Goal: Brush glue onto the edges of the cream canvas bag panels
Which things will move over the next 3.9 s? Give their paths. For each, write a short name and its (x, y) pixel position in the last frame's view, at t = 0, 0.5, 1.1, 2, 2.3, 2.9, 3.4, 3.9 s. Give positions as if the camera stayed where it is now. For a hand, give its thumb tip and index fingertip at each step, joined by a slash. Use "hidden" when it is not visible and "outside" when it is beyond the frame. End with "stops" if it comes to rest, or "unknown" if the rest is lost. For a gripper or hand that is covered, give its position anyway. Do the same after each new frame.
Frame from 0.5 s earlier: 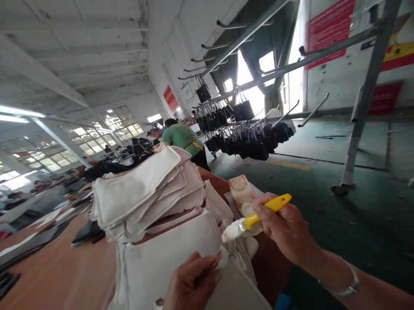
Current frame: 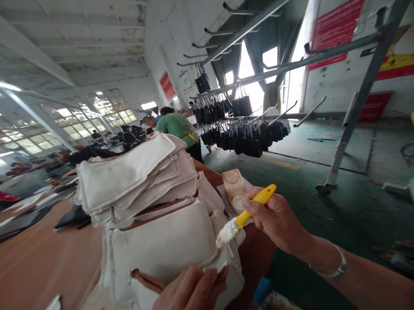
yellow-handled glue brush: (245, 217) (255, 246) (272, 209) (207, 279) (214, 257) (207, 297) (220, 274) (231, 257)
cream canvas bag panel: (191, 298) outside outside outside outside outside hidden outside
right hand: (245, 201)/(248, 210) (248, 223)/(253, 231) (275, 193)/(285, 208) (205, 259)/(213, 268) (212, 247)/(218, 255) (198, 273)/(211, 280) unknown

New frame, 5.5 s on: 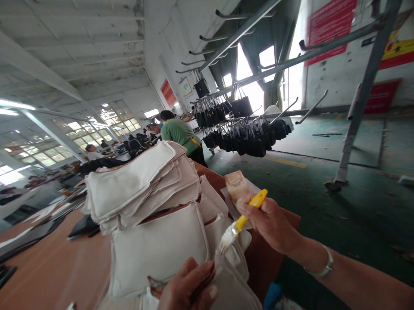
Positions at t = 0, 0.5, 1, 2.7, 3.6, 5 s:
yellow-handled glue brush: (242, 222) (240, 254) (266, 278) (314, 234) (267, 232) (259, 279)
cream canvas bag panel: (213, 293) (196, 307) outside outside outside hidden
right hand: (239, 207)/(245, 215) (235, 235)/(246, 244) (253, 253)/(264, 260) (319, 215)/(336, 239) (264, 217)/(269, 219) (241, 265)/(253, 261)

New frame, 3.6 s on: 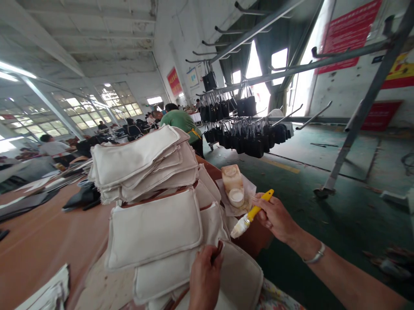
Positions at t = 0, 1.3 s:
yellow-handled glue brush: (252, 214) (240, 241)
right hand: (252, 201)/(256, 204) (227, 229)/(237, 229)

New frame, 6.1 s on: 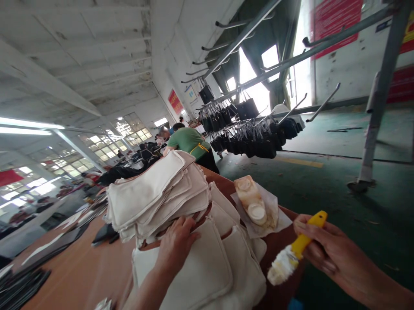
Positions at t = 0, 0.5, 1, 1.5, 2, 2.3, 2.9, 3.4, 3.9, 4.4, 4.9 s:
yellow-handled glue brush: (299, 245) (292, 244) (248, 252) (252, 258) (258, 289) (304, 203) (292, 222) (301, 231) (278, 212) (263, 204) (273, 212)
cream canvas bag panel: (186, 271) outside outside outside outside outside outside outside outside outside outside
left hand: (195, 233)/(194, 230) (213, 269)/(213, 277) (236, 289)/(237, 299) (239, 298)/(241, 303) outside outside outside outside unknown
right hand: (298, 224)/(300, 235) (292, 224)/(294, 232) (244, 236)/(252, 244) (249, 253)/(253, 261) (248, 289)/(257, 293) (301, 188)/(304, 198) (287, 208)/(292, 217) (297, 217)/(303, 223) (279, 205)/(281, 209) (260, 210)/(259, 210) (274, 203)/(277, 206)

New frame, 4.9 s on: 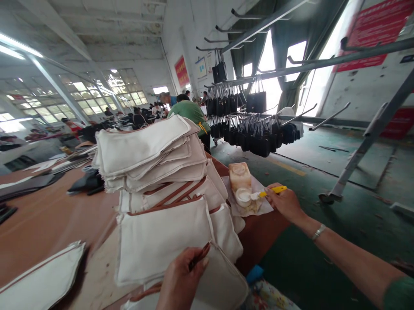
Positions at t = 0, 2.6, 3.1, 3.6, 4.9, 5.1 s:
yellow-handled glue brush: (262, 195) hidden (250, 221) (272, 228) (233, 222) (234, 216)
cream canvas bag panel: (204, 286) outside (38, 274) stops
cream canvas bag panel: (165, 241) (165, 241) (165, 240) (177, 256) (189, 276) (192, 280)
left hand: (206, 254)/(208, 257) outside (188, 206)/(184, 204) (175, 233)/(169, 236) (202, 247)/(206, 250) (205, 251)/(206, 257)

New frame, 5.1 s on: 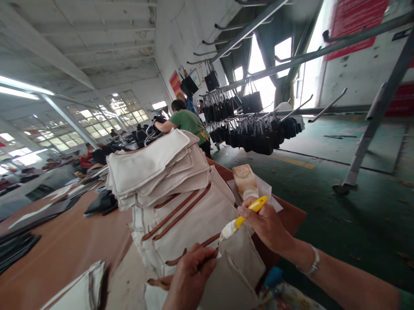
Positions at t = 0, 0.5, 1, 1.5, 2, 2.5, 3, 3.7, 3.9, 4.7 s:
yellow-handled glue brush: (241, 220) (237, 221) (232, 246) (300, 180) (304, 202) (255, 225) (247, 219) (243, 223) (241, 248) (251, 230)
cream canvas bag panel: (210, 288) (212, 297) (213, 307) (230, 297) (224, 293) (225, 291) (229, 297) (225, 305) outside hidden
left hand: (218, 257)/(221, 263) (229, 273)/(232, 275) (234, 281)/(234, 286) (194, 277)/(192, 282) (197, 288)/(188, 304) (222, 252)/(224, 252) (229, 267)/(231, 271) (233, 278)/(235, 280) (234, 284)/(229, 280) unknown
right hand: (238, 212)/(244, 217) (233, 216)/(238, 220) (226, 249)/(238, 248) (299, 164)/(307, 175) (308, 187)/(313, 198) (253, 210)/(259, 215) (242, 210)/(247, 215) (231, 223)/(239, 226) (231, 242)/(240, 244) (252, 220)/(252, 217)

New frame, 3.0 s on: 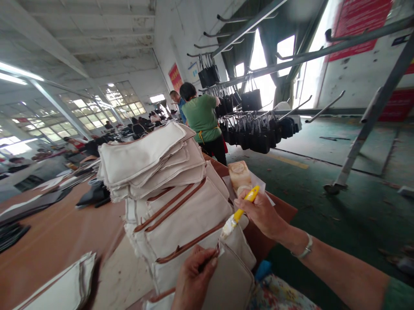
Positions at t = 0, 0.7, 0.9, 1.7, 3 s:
yellow-handled glue brush: (239, 214) (234, 217) (230, 241) (241, 224) (255, 215)
cream canvas bag panel: (217, 287) (212, 295) outside hidden (105, 245)
cream canvas bag panel: (188, 258) (188, 258) (188, 258) (188, 258) (230, 265)
left hand: (218, 259)/(221, 263) (222, 270)/(223, 271) (223, 275)/(218, 272) unknown
right hand: (234, 204)/(238, 210) (222, 216)/(230, 219) (221, 234)/(229, 236) (243, 214)/(243, 211) (255, 202)/(258, 208)

